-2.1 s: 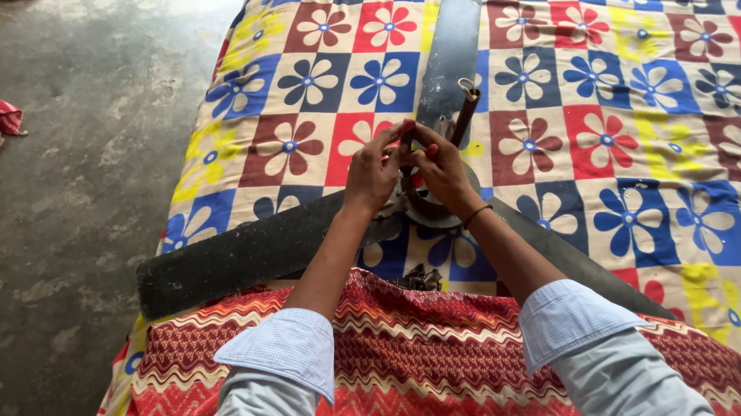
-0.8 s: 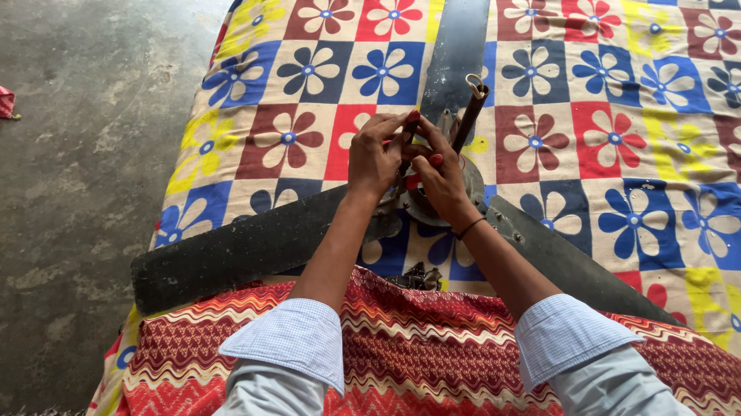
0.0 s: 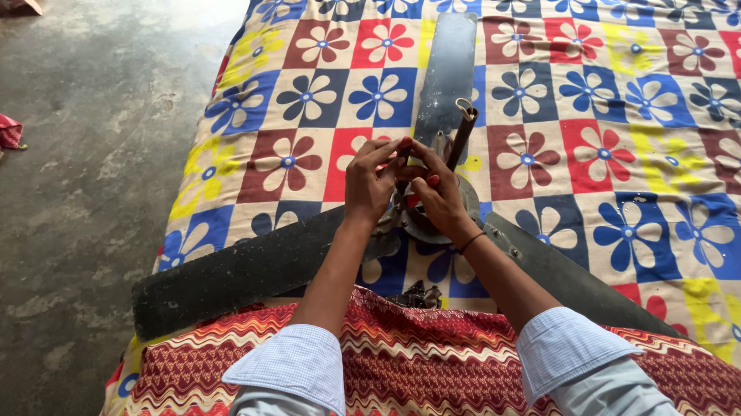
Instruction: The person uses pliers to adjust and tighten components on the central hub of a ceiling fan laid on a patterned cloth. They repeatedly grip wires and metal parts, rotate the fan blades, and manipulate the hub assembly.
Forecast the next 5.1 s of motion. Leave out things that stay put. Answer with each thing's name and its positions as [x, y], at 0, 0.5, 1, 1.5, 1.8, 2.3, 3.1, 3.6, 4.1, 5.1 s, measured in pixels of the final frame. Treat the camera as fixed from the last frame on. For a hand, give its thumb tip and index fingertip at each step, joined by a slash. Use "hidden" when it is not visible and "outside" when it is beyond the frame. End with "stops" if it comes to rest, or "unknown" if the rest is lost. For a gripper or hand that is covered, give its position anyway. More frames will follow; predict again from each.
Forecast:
red-handled pliers: [415, 178] [414, 175] [394, 194] [408, 175] [396, 171] [426, 193] [419, 288] [419, 288] [419, 288] [432, 290]
left hand: [398, 159]/[403, 137] [407, 158]/[410, 141] [387, 144]/[410, 147] [389, 136]/[416, 159] [374, 141]/[400, 151] [354, 169]/[376, 181] [397, 211]/[397, 208] [397, 213]/[390, 212] [400, 230]/[400, 219] [380, 272]/[376, 271]
right hand: [417, 181]/[408, 141] [411, 156]/[410, 145] [400, 151]/[388, 163] [398, 178]/[409, 158] [387, 205]/[397, 153] [430, 212]/[410, 190] [405, 255]/[413, 241] [399, 228]/[403, 228] [421, 260]/[421, 253] [433, 308]/[438, 269]

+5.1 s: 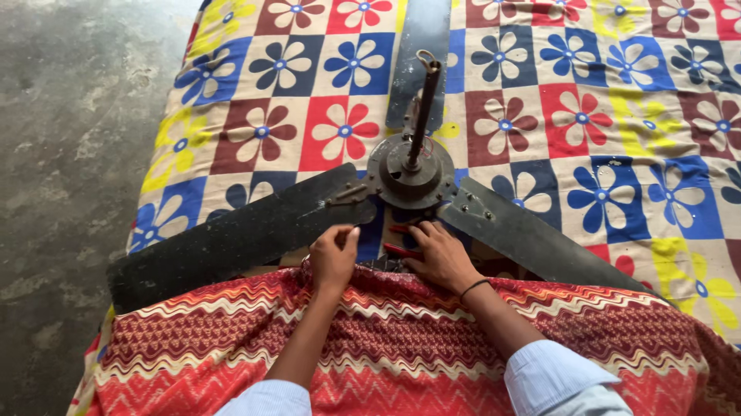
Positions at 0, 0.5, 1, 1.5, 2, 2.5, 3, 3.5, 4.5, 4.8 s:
red-handled pliers: [404, 243] [417, 205] [371, 144] [379, 143] [389, 145] [372, 151] [357, 169] [367, 171] [403, 249] [403, 230]
left hand: [355, 228]/[352, 228] [370, 222]/[365, 214] [366, 171]/[357, 159] [376, 142]/[365, 118] [378, 142]/[378, 117] [374, 153]/[370, 151] [362, 187]/[356, 193] [364, 200]/[368, 188] [364, 207]/[362, 200] [369, 202]/[366, 191]
right hand: [406, 262]/[411, 225] [412, 215]/[404, 186] [368, 119]/[360, 107] [376, 124]/[369, 115] [388, 125]/[379, 112] [378, 118]/[361, 131] [358, 130]/[351, 151] [343, 152]/[348, 131] [382, 267]/[406, 229] [390, 248]/[418, 229]

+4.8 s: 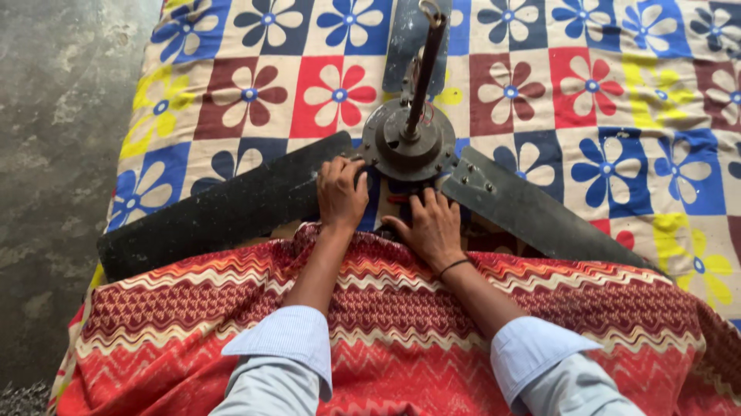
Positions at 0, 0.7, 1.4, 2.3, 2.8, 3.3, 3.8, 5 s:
red-handled pliers: [399, 201] [399, 201] [399, 201] [413, 184] [393, 112] [391, 105] [388, 107] [372, 101]
left hand: [365, 174]/[361, 163] [374, 161]/[371, 158] [372, 165]/[373, 159] [367, 197]/[371, 161] [368, 176]/[368, 173] [372, 101]/[370, 67] [365, 99]/[364, 74] [360, 79]/[357, 55]
right hand: [386, 220]/[414, 201] [391, 217]/[412, 198] [391, 221]/[413, 194] [404, 194]/[403, 176] [390, 95]/[383, 83] [395, 83]/[381, 69] [386, 88]/[376, 72] [373, 70]/[355, 76]

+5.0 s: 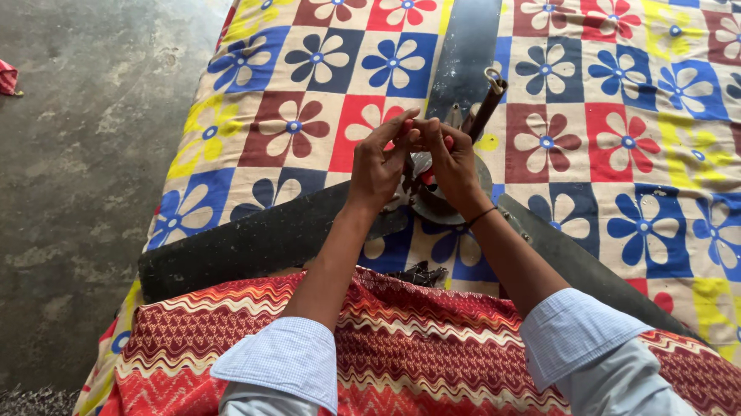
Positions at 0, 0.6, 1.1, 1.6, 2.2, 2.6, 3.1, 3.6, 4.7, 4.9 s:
red-handled pliers: [425, 154] [426, 155] [426, 159] [425, 160] [426, 165] [419, 164] [402, 174] [415, 166] [400, 143] [382, 152]
left hand: [417, 132]/[416, 107] [416, 139]/[417, 111] [418, 138]/[421, 114] [417, 139]/[423, 112] [414, 149]/[426, 117] [419, 142]/[421, 115] [408, 126]/[423, 115] [416, 120]/[423, 115] [419, 132]/[391, 144] [397, 137]/[377, 151]
right hand: [430, 123]/[407, 125] [434, 130]/[410, 126] [435, 131]/[411, 124] [436, 134]/[412, 126] [438, 144]/[417, 128] [436, 142]/[410, 132] [424, 119]/[400, 140] [434, 115]/[406, 136] [395, 175]/[395, 143] [377, 205]/[385, 142]

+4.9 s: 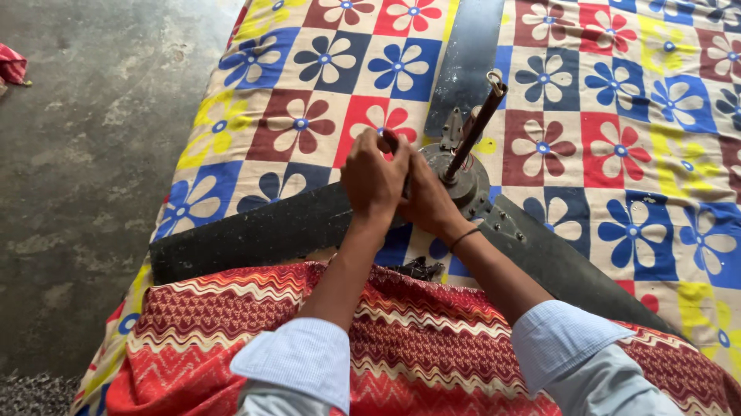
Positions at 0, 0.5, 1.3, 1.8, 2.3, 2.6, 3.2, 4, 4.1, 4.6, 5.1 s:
red-handled pliers: [391, 148] [435, 255] [453, 262] stops
left hand: [405, 135]/[385, 148] [412, 220]/[390, 243] [417, 238]/[411, 275] [421, 255]/[407, 290] [423, 258]/[411, 291] [417, 245]/[415, 278] [423, 214]/[418, 219] [405, 195]/[383, 158] [401, 219]/[360, 167] [362, 246]/[352, 176] [360, 242]/[357, 177]
right hand: [382, 200]/[394, 139] [434, 281]/[434, 228] [421, 279]/[411, 264] [405, 307]/[409, 285] [407, 304]/[408, 283] [407, 294]/[412, 276] [425, 202]/[427, 200] [418, 199]/[423, 201] [418, 197]/[424, 201] [423, 193]/[428, 191] [420, 190]/[426, 191]

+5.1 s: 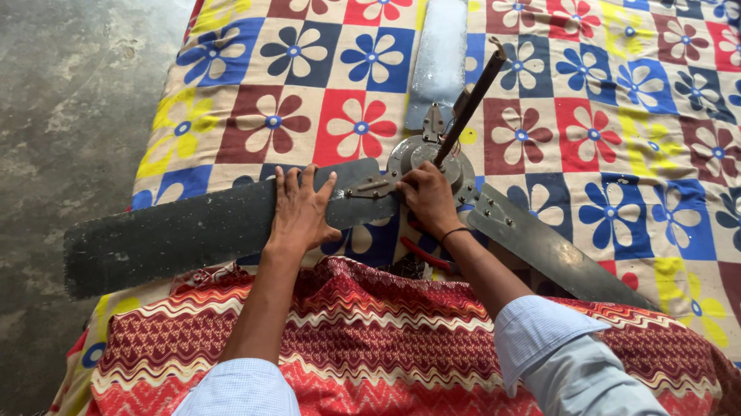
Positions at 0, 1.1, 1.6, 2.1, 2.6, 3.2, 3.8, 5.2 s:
left hand: [339, 239]/[333, 172] [345, 242]/[333, 174] [341, 240]/[336, 173] [342, 243]/[336, 175] [338, 242]/[335, 176] [302, 218]/[294, 243] [299, 225]/[304, 237] [284, 215]/[301, 222]
right hand: [398, 183]/[403, 184] [397, 179]/[400, 179] [402, 183]/[400, 182] [388, 171]/[399, 174] [391, 173]/[397, 171] [387, 174]/[393, 172] [392, 173]/[396, 174] [385, 176]/[400, 177]

